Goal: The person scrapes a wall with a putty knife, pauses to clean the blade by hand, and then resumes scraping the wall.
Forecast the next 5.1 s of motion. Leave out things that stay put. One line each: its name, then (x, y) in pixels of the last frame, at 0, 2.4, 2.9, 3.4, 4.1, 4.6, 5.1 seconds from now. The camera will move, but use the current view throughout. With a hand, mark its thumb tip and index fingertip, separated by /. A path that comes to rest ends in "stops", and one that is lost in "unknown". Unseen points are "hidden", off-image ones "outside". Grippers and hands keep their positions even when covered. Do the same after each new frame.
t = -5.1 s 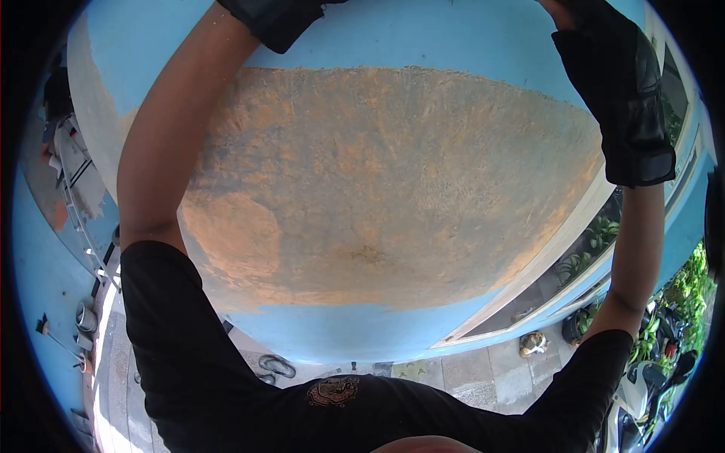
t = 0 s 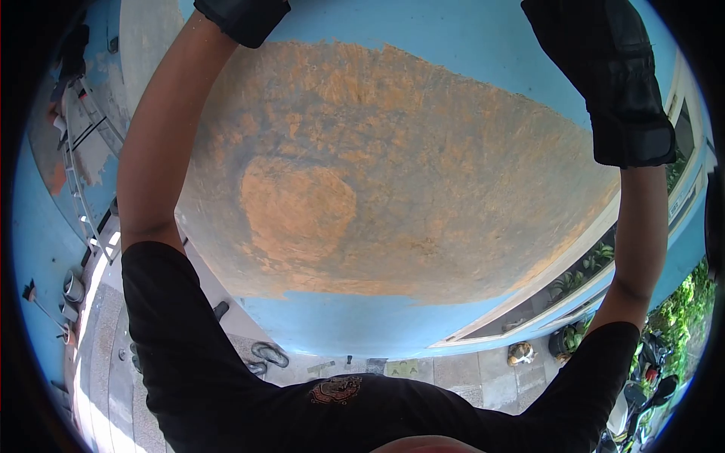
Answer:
metal putty knife: hidden hidden hidden hidden (560, 4) (604, 99) (602, 68)

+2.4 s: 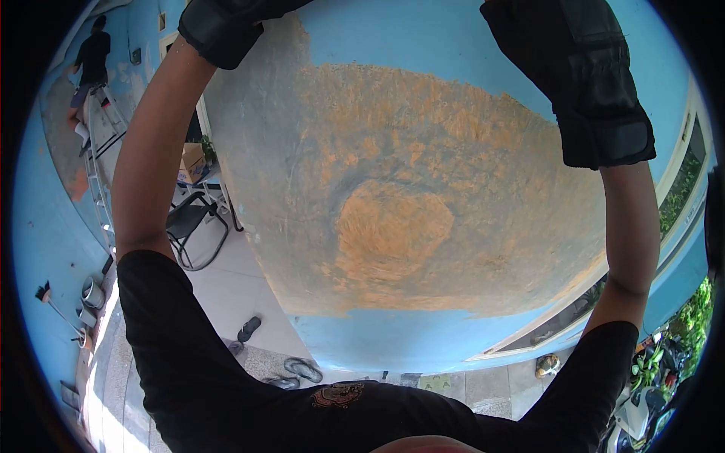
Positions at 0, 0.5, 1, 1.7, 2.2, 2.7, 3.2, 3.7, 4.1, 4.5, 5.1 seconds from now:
metal putty knife: hidden hidden hidden (623, 72) (639, 133) (639, 110) (310, 52) (397, 299) (420, 349) (495, 345) (576, 292)

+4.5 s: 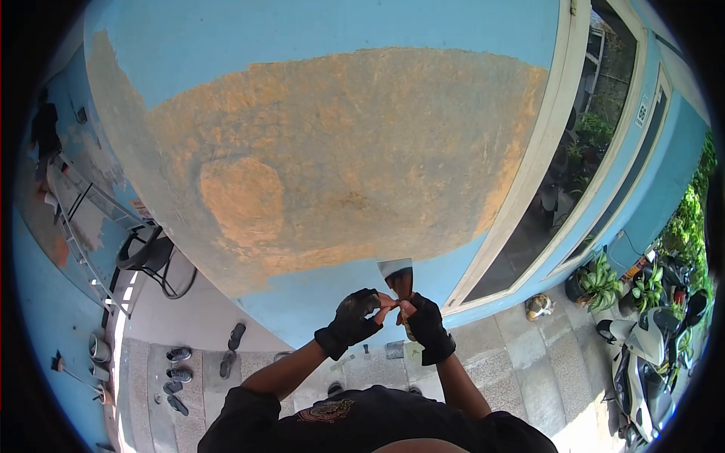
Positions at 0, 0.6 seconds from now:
metal putty knife: (401, 288) (476, 213)
left hand: (386, 312)/(391, 304) (416, 258)/(426, 250)
right hand: (402, 303)/(395, 301) (471, 231)/(463, 239)

